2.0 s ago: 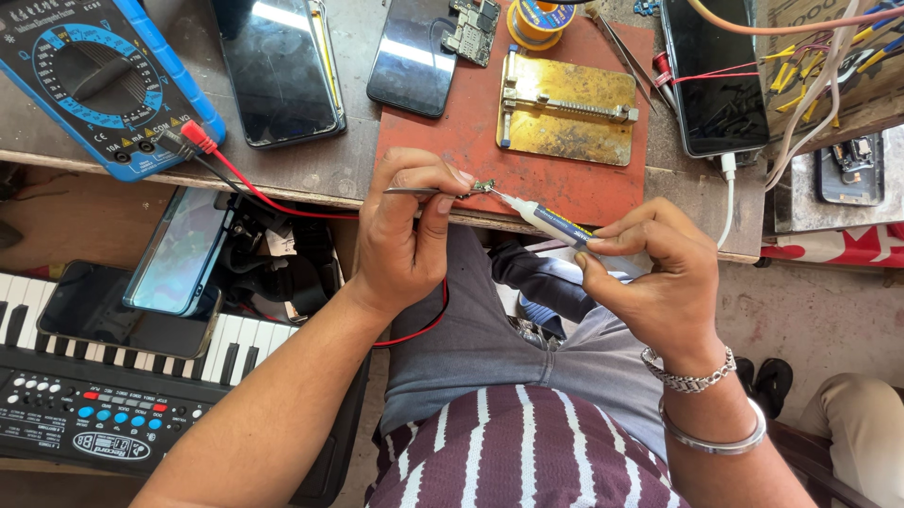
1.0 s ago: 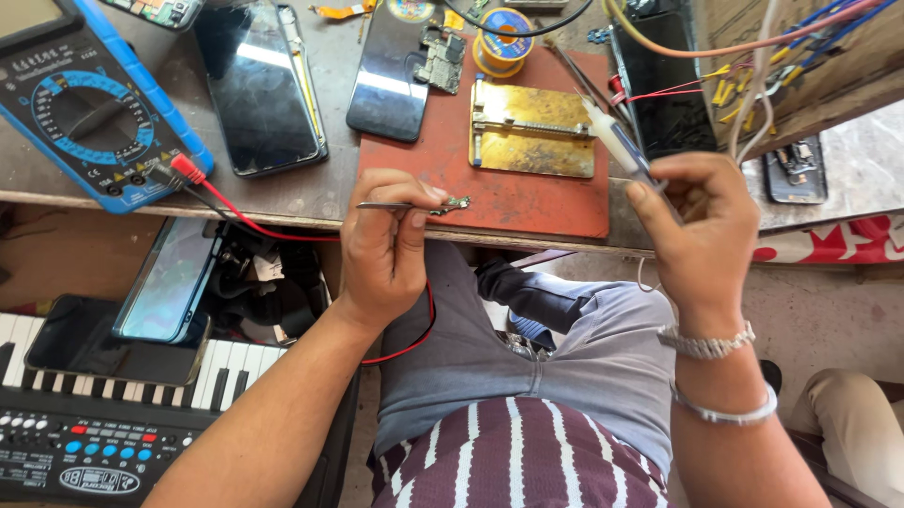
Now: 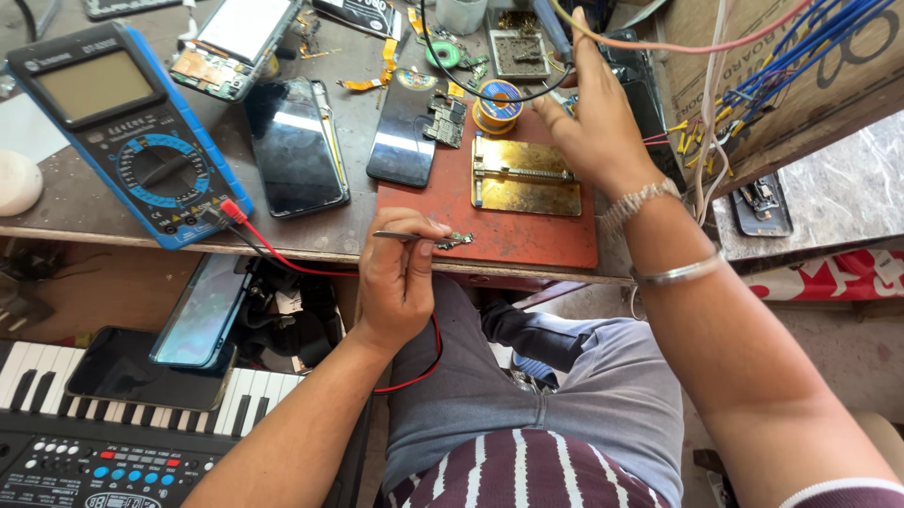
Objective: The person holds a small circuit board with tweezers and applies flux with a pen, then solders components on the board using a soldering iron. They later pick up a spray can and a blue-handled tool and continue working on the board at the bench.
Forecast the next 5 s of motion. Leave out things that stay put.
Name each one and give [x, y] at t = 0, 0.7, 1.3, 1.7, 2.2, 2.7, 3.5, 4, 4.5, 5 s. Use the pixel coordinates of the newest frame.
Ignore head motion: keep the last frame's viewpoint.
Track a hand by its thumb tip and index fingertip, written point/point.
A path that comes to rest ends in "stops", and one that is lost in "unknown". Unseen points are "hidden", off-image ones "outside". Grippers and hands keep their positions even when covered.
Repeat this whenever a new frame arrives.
blue-gray soldering iron: [555, 28] [593, 161] [586, 189] [584, 196] [586, 191] [586, 189] [587, 189] [586, 187] [602, 253] [580, 275]
right hand: [536, 100]/[581, 7] [572, 163]/[578, 128] [553, 171]/[565, 152] [552, 180]/[560, 161] [552, 175]/[562, 154] [553, 172]/[565, 152] [551, 170]/[564, 152] [551, 171]/[562, 151] [560, 235]/[564, 214] [525, 267]/[532, 245]

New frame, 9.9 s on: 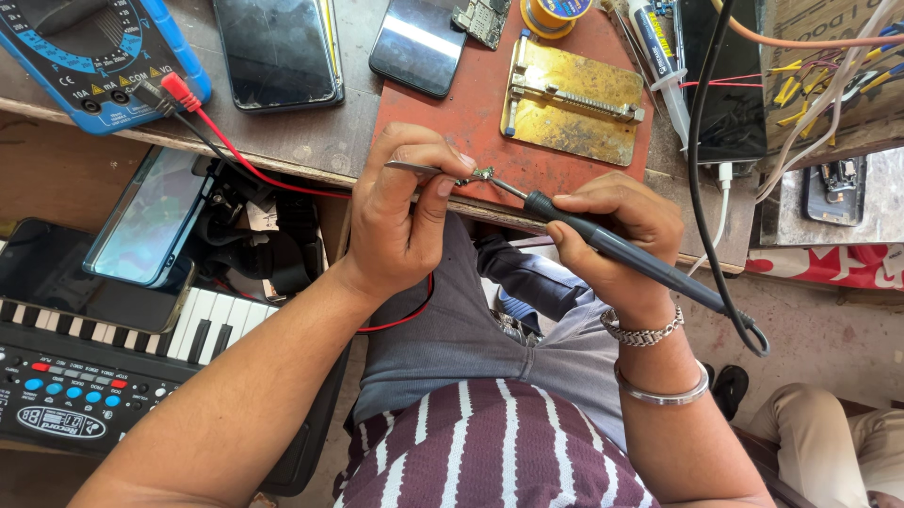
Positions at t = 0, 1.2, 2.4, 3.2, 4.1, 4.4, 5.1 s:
metal tweezers: [418, 168] [415, 166] [452, 239] [439, 381] [382, 180] [380, 144] [373, 140]
blue-gray soldering iron: [624, 251] [635, 241] [656, 232] [675, 250] [671, 243] [669, 236] [678, 233]
left hand: [450, 168]/[460, 165] [443, 167]/[455, 165] [472, 230]/[504, 227] [450, 400]/[465, 415] [374, 204]/[391, 193] [364, 175]/[392, 153] [486, 200]/[481, 174]
right hand: [550, 221]/[565, 200] [572, 216]/[584, 192] [604, 211]/[611, 185] [620, 234]/[622, 204] [615, 220]/[616, 194] [612, 221]/[613, 190] [622, 217]/[623, 187]

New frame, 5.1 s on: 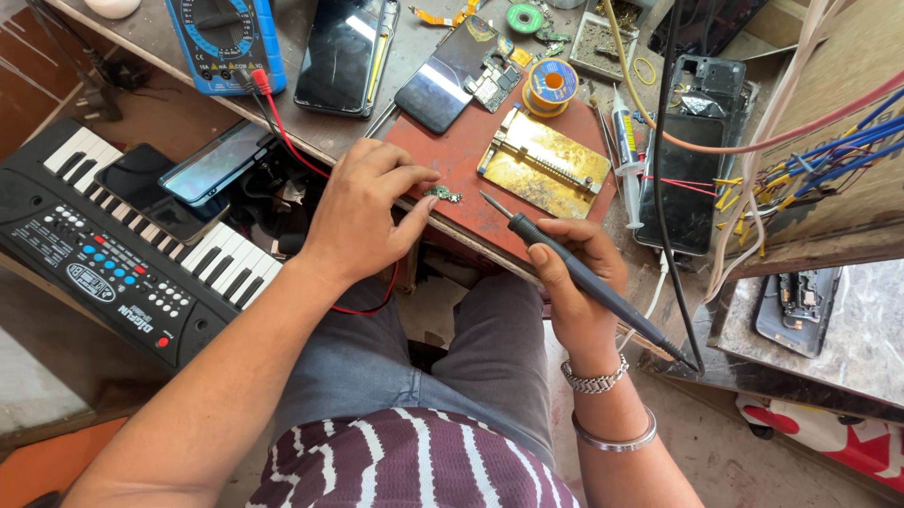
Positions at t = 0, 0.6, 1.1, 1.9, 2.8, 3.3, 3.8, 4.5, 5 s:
small green circuit board: [444, 193] [442, 193] [451, 197] [494, 226] [494, 226] [491, 224] [491, 223] [496, 230] [496, 230]
blue-gray soldering iron: [582, 277] [581, 276] [585, 280] [600, 273] [599, 277] [597, 276] [596, 276] [593, 305] [576, 299]
left hand: [430, 201]/[430, 180] [433, 204]/[426, 193] [440, 207]/[434, 201] [483, 240]/[486, 217] [486, 240]/[493, 221] [485, 243]/[483, 224] [484, 244]/[478, 224] [486, 256]/[491, 179] [492, 239]/[498, 165]
right hand: [536, 249]/[546, 227] [537, 248]/[546, 226] [543, 248]/[552, 228] [563, 241]/[572, 219] [561, 243]/[567, 223] [558, 242]/[564, 223] [557, 242]/[563, 223] [552, 265]/[562, 245] [529, 263]/[544, 245]

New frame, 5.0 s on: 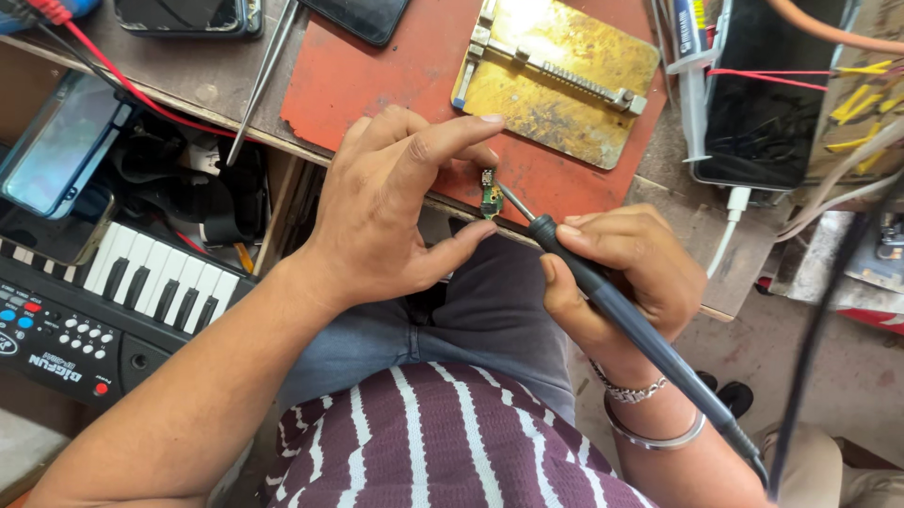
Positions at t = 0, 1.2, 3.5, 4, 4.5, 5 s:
blue-gray soldering iron: [621, 313] [607, 308] [603, 309] [610, 311] [624, 310] [626, 311]
left hand: [489, 224]/[487, 125] [491, 223]/[488, 131] [489, 222]/[488, 138] [488, 221]/[485, 139] [482, 218]/[487, 141] [470, 212]/[490, 142]

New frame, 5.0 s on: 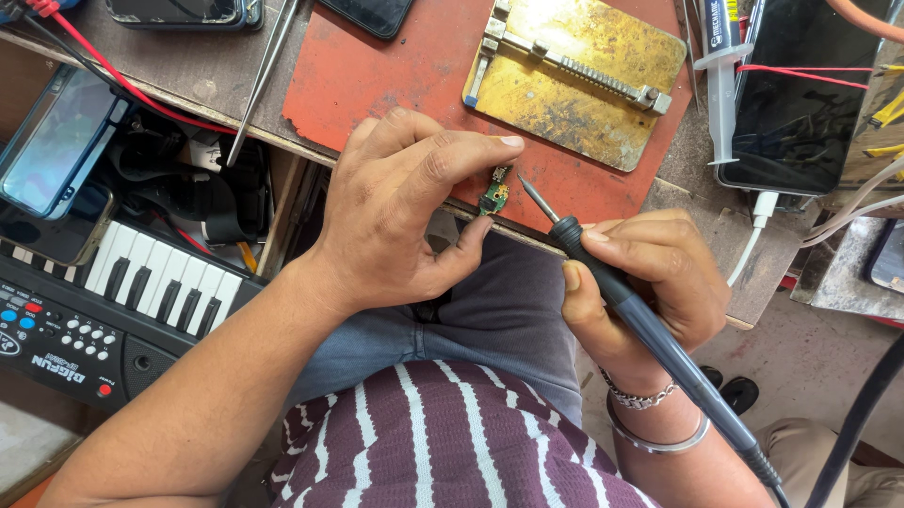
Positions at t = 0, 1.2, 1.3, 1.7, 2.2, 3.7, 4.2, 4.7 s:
small green circuit board: [496, 190] [492, 183] [492, 181] [497, 184] [497, 194] [479, 228] [495, 235] [505, 237]
blue-gray soldering iron: [647, 326] [650, 322] [650, 320] [671, 311] [674, 296] outside hidden hidden
left hand: [482, 217]/[506, 147] [489, 194]/[503, 148] [486, 192]/[502, 148] [482, 189]/[497, 158] [485, 203]/[491, 188] [452, 246]/[456, 238] [462, 249]/[465, 245] [489, 253]/[488, 232]
right hand: [569, 255]/[598, 239] [574, 251]/[604, 235] [576, 251]/[605, 235] [598, 244]/[628, 223] [598, 234]/[628, 212] outside [635, 106]/[624, 36] [578, 346]/[588, 328]

